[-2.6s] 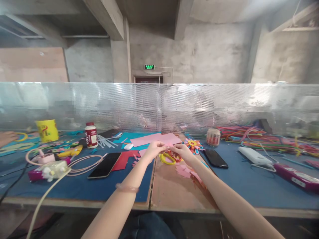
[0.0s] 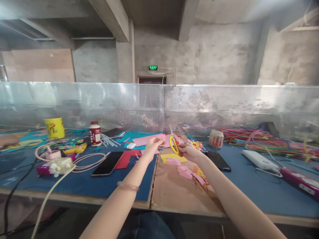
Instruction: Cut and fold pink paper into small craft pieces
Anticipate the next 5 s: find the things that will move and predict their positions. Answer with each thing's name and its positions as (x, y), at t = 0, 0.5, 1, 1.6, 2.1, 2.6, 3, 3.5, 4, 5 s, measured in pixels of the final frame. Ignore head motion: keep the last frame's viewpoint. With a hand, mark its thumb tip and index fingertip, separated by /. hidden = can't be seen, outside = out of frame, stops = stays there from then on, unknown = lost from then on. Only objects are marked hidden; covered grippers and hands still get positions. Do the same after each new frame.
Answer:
yellow-handled scissors: (173, 141) (173, 141) (178, 141) (169, 149) stops
small folded pink paper: (160, 139) (158, 137) (158, 133) (155, 129) stops
left hand: (165, 140)/(162, 141) (161, 137)/(157, 135) (161, 135)/(149, 125) (159, 132)/(159, 128) (158, 131)/(157, 127) stops
right hand: (176, 148)/(177, 149) (173, 147)/(175, 150) (172, 147)/(177, 150) (167, 155)/(167, 153) (166, 157)/(164, 153) (166, 157)/(164, 154) (166, 157)/(164, 154) (166, 157)/(163, 154) (165, 156)/(164, 156) (164, 153)/(165, 151)

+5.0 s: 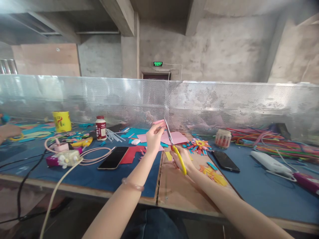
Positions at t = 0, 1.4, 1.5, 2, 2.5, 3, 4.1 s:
small folded pink paper: (160, 124) (165, 129) (165, 129) (163, 126) (163, 126) (165, 130) (165, 126)

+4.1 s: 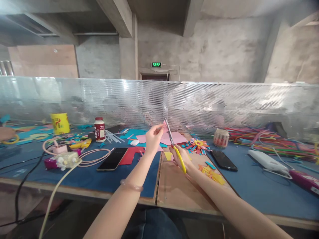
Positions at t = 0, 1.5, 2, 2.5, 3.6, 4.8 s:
yellow-handled scissors: (174, 146) hidden hidden (174, 146) (186, 139) (184, 153)
small folded pink paper: (164, 127) (165, 127) (165, 127) (165, 127) (160, 128) (170, 155)
left hand: (164, 128)/(165, 126) (164, 128)/(165, 125) (163, 128)/(165, 125) (163, 128)/(165, 125) (158, 128)/(159, 125) (169, 159)/(174, 154)

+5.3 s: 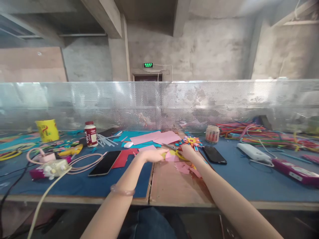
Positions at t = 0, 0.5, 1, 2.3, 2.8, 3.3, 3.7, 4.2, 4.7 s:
small folded pink paper: (167, 155) (167, 155) (172, 151) (170, 148) (170, 148) (169, 148) (170, 145) (174, 146) (172, 144)
left hand: (165, 161)/(169, 151) (164, 160)/(168, 151) (169, 156)/(172, 147) unknown
right hand: (178, 151)/(182, 151) (177, 155)/(173, 156) (170, 150)/(170, 151) (168, 150)/(169, 149) (169, 150)/(168, 150) (168, 149)/(168, 149) (171, 146)/(172, 142) (174, 144)/(176, 141) (174, 141)/(174, 140)

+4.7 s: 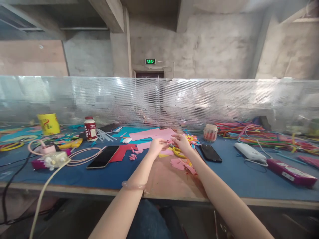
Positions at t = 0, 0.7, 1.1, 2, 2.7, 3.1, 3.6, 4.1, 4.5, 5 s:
small folded pink paper: (169, 141) (167, 140) (165, 140) (164, 140) (161, 140) (164, 139) (164, 140) (163, 141) (160, 147) (161, 156)
left hand: (170, 144)/(169, 143) (167, 142)/(167, 142) (164, 141)/(164, 141) (163, 136)/(165, 138) (162, 140)/(160, 135) (162, 136)/(164, 139) (167, 139)/(166, 139) (163, 138)/(165, 141) (155, 144)/(158, 144) (159, 156)/(162, 152)
right hand: (171, 138)/(171, 137) (170, 140)/(169, 135) (167, 141)/(165, 140) (167, 142)/(167, 142) (164, 146)/(163, 139) (167, 139)/(166, 140) (167, 138)/(165, 140) (165, 139)/(164, 141) (161, 143)/(157, 147) (163, 153)/(165, 156)

